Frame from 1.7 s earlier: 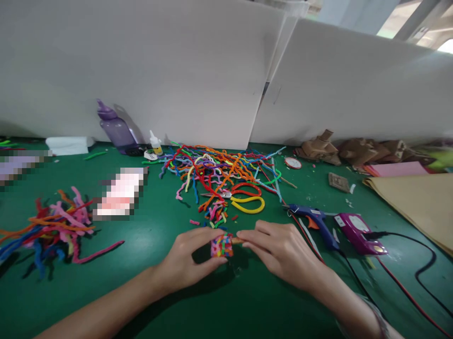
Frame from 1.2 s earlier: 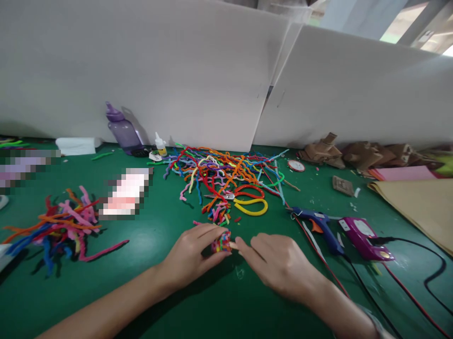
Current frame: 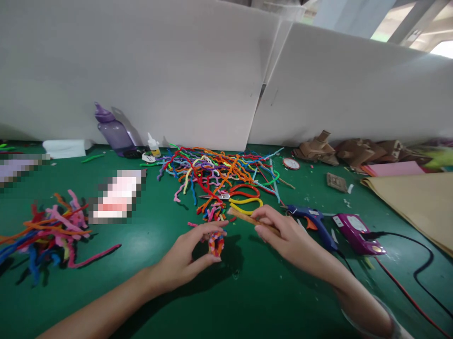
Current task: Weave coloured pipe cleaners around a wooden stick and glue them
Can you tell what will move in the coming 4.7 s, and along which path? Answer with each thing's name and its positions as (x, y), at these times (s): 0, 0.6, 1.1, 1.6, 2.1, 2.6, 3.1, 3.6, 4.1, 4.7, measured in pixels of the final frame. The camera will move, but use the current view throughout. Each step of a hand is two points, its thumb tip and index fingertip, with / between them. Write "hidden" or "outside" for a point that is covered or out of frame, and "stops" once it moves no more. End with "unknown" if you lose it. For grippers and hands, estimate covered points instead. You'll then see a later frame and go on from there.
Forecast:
multicoloured woven pipe cleaner piece: (216, 245) (216, 246) (215, 247) (217, 247) (224, 248) (225, 255) (225, 258) (226, 250) (226, 247) (227, 253)
wooden stick: (245, 218) (233, 229) (234, 240) (235, 246) (236, 229) (235, 231) (230, 243) (229, 229) (238, 232) (237, 230)
left hand: (217, 256)/(223, 233) (218, 256)/(224, 238) (216, 253)/(224, 241) (221, 253)/(229, 243) (222, 244)/(231, 238) (222, 246)/(228, 255) (223, 245)/(231, 252) (228, 247)/(230, 250) (232, 256)/(232, 253) (231, 254)/(235, 256)
right hand: (258, 226)/(252, 224) (245, 243)/(241, 236) (228, 258)/(224, 251) (225, 254)/(224, 250) (226, 248)/(225, 238) (227, 251)/(226, 247) (230, 252)/(237, 264) (232, 237)/(235, 256) (229, 251)/(237, 256) (229, 252)/(237, 257)

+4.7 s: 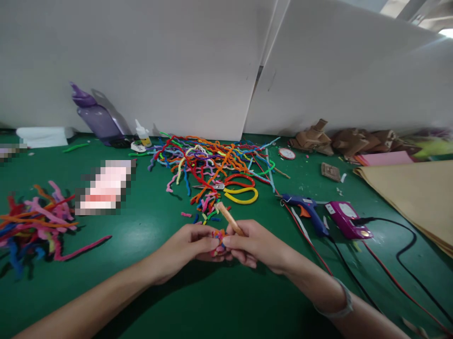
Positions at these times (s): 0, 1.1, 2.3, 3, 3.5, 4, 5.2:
multicoloured woven pipe cleaner piece: (219, 242) (221, 237) (217, 234) (213, 226) (221, 235) (217, 231) (216, 240)
wooden stick: (230, 219) (226, 215) (227, 222) (230, 223) (231, 234) (228, 231) (233, 235)
left hand: (223, 242)/(228, 245) (226, 245)/(234, 234) (218, 243)/(222, 219) (214, 236)/(219, 214) (213, 244)/(226, 228) (216, 227)/(225, 222) (215, 243)/(229, 221)
right hand: (221, 241)/(229, 246) (227, 228)/(232, 239) (226, 239)/(226, 240) (241, 229)/(235, 229) (237, 239)/(234, 242) (230, 234)/(236, 238) (235, 238)/(238, 239)

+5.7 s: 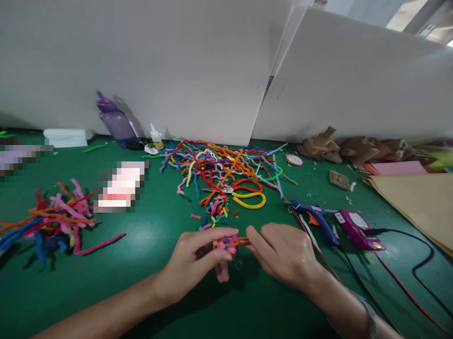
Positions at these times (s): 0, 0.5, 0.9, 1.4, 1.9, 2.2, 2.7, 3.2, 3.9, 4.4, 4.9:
multicoloured woven pipe cleaner piece: (226, 246) (227, 255) (229, 250) (227, 240) (217, 224) (226, 230) (229, 229) (224, 229) (221, 233) (217, 240) (218, 244)
wooden stick: (243, 242) (246, 249) (246, 246) (245, 237) (264, 215) (254, 221) (251, 222) (246, 214) (234, 235) (233, 239) (230, 245)
left hand: (229, 252)/(238, 235) (234, 262)/(243, 242) (229, 255)/(240, 235) (232, 245)/(238, 228) (224, 229)/(227, 216) (230, 232)/(232, 225) (229, 236)/(230, 226) (225, 223)/(224, 223) (227, 224)/(219, 232) (234, 256)/(231, 238) (234, 257)/(223, 248)
right hand: (246, 244)/(248, 232) (250, 248)/(247, 237) (248, 248)/(246, 254) (257, 236)/(248, 227) (269, 220)/(267, 223) (239, 238)/(239, 234) (242, 231)/(240, 232) (257, 218)/(246, 222) (240, 240)/(235, 229) (239, 244)/(236, 241) (242, 250)/(235, 239)

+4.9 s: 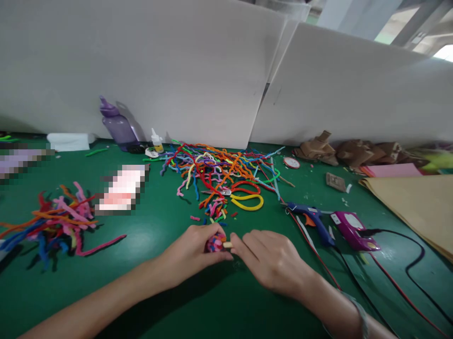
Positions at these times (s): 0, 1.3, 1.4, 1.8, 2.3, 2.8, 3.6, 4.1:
multicoloured woven pipe cleaner piece: (216, 244) (219, 247) (221, 250) (220, 253) (226, 232) (221, 239) (222, 245) (221, 246)
wooden stick: (228, 245) (232, 247) (235, 249) (234, 252) (239, 233) (234, 235) (237, 242) (235, 243)
left hand: (232, 256)/(221, 248) (233, 260)/(229, 248) (236, 268)/(228, 256) (237, 263)/(229, 267) (222, 246)/(230, 216) (224, 245)/(229, 231) (233, 258)/(235, 244) (230, 262)/(234, 250)
right hand: (239, 250)/(232, 239) (239, 254)/(235, 243) (239, 257)/(237, 247) (237, 254)/(237, 252) (240, 231)/(245, 245) (234, 239)/(244, 243) (238, 245)/(245, 241) (236, 246)/(240, 245)

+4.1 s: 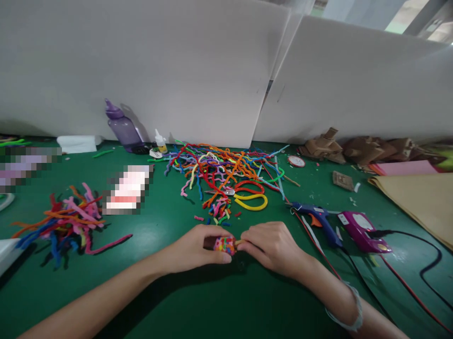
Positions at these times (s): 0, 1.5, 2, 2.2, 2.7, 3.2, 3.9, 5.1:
multicoloured woven pipe cleaner piece: (224, 246) (226, 236) (223, 246) (224, 247) (220, 225) (223, 235) (225, 239) (227, 240)
wooden stick: (239, 243) (242, 222) (241, 243) (242, 243) (245, 219) (238, 232) (239, 236) (240, 238)
left hand: (234, 262)/(238, 250) (233, 244)/(230, 229) (240, 266)/(229, 239) (237, 269)/(232, 237) (227, 236)/(227, 217) (229, 246)/(233, 225) (232, 244)/(234, 230) (234, 251)/(233, 232)
right hand: (240, 247)/(244, 246) (239, 236)/(237, 238) (232, 249)/(230, 253) (233, 248)/(232, 253) (255, 221)/(250, 222) (248, 235)/(241, 227) (244, 241)/(238, 232) (254, 237)/(241, 230)

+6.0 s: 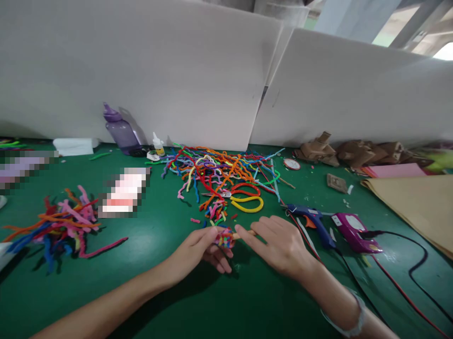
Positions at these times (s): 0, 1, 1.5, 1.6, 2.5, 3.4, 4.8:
multicoloured woven pipe cleaner piece: (224, 238) (221, 238) (221, 236) (219, 233) (223, 250) (221, 243) (228, 242)
left hand: (220, 228)/(234, 239) (225, 243)/(230, 225) (223, 244)/(227, 226) (222, 240)/(225, 224) (229, 253)/(223, 246) (223, 245)/(220, 244) (223, 247)/(220, 247)
right hand: (249, 233)/(239, 228) (243, 240)/(237, 232) (242, 238)/(236, 229) (247, 235)/(240, 226) (233, 238)/(229, 242) (230, 244)/(226, 243) (233, 246)/(234, 248)

